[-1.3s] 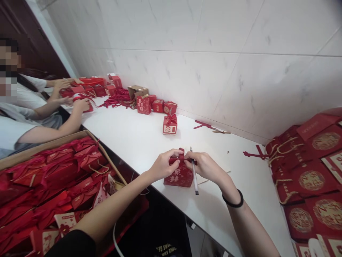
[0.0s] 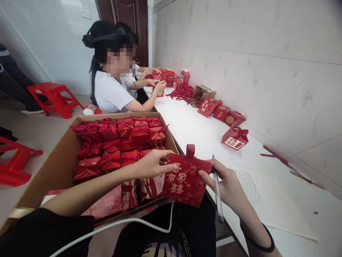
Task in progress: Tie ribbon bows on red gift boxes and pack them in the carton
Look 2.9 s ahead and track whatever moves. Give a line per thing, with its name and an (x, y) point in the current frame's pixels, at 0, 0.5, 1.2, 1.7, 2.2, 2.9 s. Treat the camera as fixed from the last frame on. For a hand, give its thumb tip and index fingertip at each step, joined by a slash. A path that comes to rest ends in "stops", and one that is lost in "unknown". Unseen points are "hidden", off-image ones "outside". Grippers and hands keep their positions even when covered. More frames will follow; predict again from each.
red floral gift pouch with ribbon loop: (185, 180) (159, 160) (151, 174) (151, 176) (142, 181) (150, 178)
clear pen with black cap: (217, 191) (177, 178) (160, 199) (160, 201) (149, 210) (153, 209)
red gift pouch with cartoon couple picture: hidden (120, 186) (120, 186) (120, 186) (120, 186) (127, 187)
left hand: (177, 164)/(179, 160) (139, 175)/(142, 177) (136, 161)/(136, 165) (96, 193)/(94, 192) (104, 188)/(98, 188) (119, 186)/(129, 186)
right hand: (201, 170)/(201, 166) (172, 161)/(179, 167) (158, 179)/(163, 183) (156, 181)/(161, 186) (149, 185)/(152, 188) (151, 187)/(154, 188)

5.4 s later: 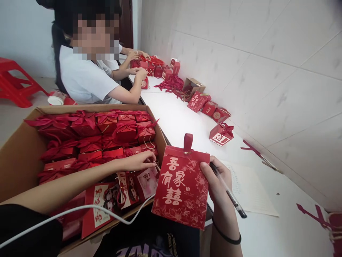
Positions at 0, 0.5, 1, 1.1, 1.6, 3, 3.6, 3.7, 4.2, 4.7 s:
red floral gift pouch with ribbon loop: (182, 186) (192, 178) (191, 178) (186, 179) (173, 179) (171, 175) (156, 177) (157, 177) (159, 170) (159, 170)
clear pen with black cap: (229, 191) (234, 180) (227, 172) (220, 173) (197, 172) (183, 162) (148, 172) (150, 171) (280, 206) (277, 200)
right hand: (200, 162)/(198, 164) (208, 156)/(208, 160) (200, 153)/(203, 160) (194, 154)/(196, 160) (182, 152)/(183, 154) (171, 157)/(181, 156) (148, 161)/(149, 161) (148, 163)/(149, 162) (263, 183)/(254, 183) (264, 185)/(257, 191)

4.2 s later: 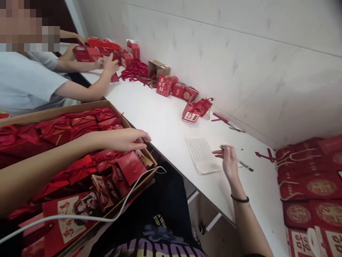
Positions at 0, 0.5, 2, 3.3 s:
clear pen with black cap: (238, 160) (239, 155) (234, 157) (250, 159)
left hand: (147, 147)/(150, 144) (214, 142)/(213, 143) (214, 154)/(214, 149) (212, 153)/(214, 149)
right hand: (224, 146)/(220, 148) (229, 147)/(225, 154) (218, 153)/(224, 159) (236, 149)/(239, 158)

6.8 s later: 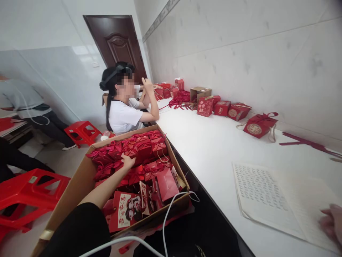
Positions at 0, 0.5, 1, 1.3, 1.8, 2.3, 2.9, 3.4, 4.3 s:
clear pen with black cap: hidden outside outside outside (302, 212) (303, 211) (305, 214) outside outside
left hand: (137, 153)/(129, 150) (191, 145)/(190, 135) (293, 171)/(302, 176) (295, 170)/(302, 174) (300, 170)/(305, 176) (302, 171)/(305, 176) (302, 172)/(305, 176) (295, 169)/(300, 172) (271, 123)/(252, 110)

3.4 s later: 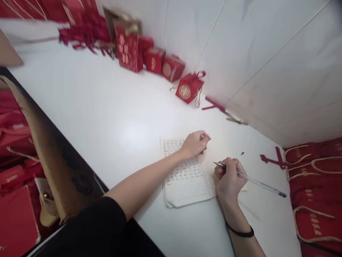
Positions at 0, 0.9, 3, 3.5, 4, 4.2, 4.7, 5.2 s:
clear pen with black cap: (250, 179) (236, 168) hidden hidden (243, 180) (241, 176) (243, 171) (250, 188)
red bow-tied gift box with gold emblem and rope handles: (189, 89) (187, 87) outside hidden hidden hidden hidden hidden
left hand: (208, 139)/(210, 141) (197, 89)/(182, 70) unknown
right hand: (224, 158)/(227, 171) (227, 147)/(211, 153) unknown

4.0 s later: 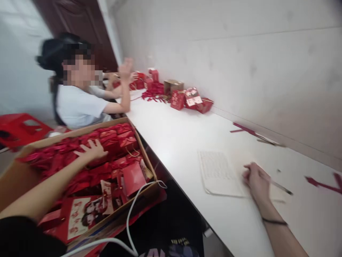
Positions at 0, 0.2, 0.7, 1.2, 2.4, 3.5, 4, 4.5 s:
clear pen with black cap: (273, 182) (270, 179) (273, 177) (273, 182) (239, 180) stops
left hand: (112, 148)/(106, 141) (146, 141)/(145, 131) (235, 148)/(235, 152) (235, 153)/(234, 158) stops
right hand: (251, 162)/(245, 168) (254, 161)/(246, 165) (263, 160)/(253, 166) (253, 164)/(247, 171) (216, 172)/(226, 181) (219, 172)/(228, 181) stops

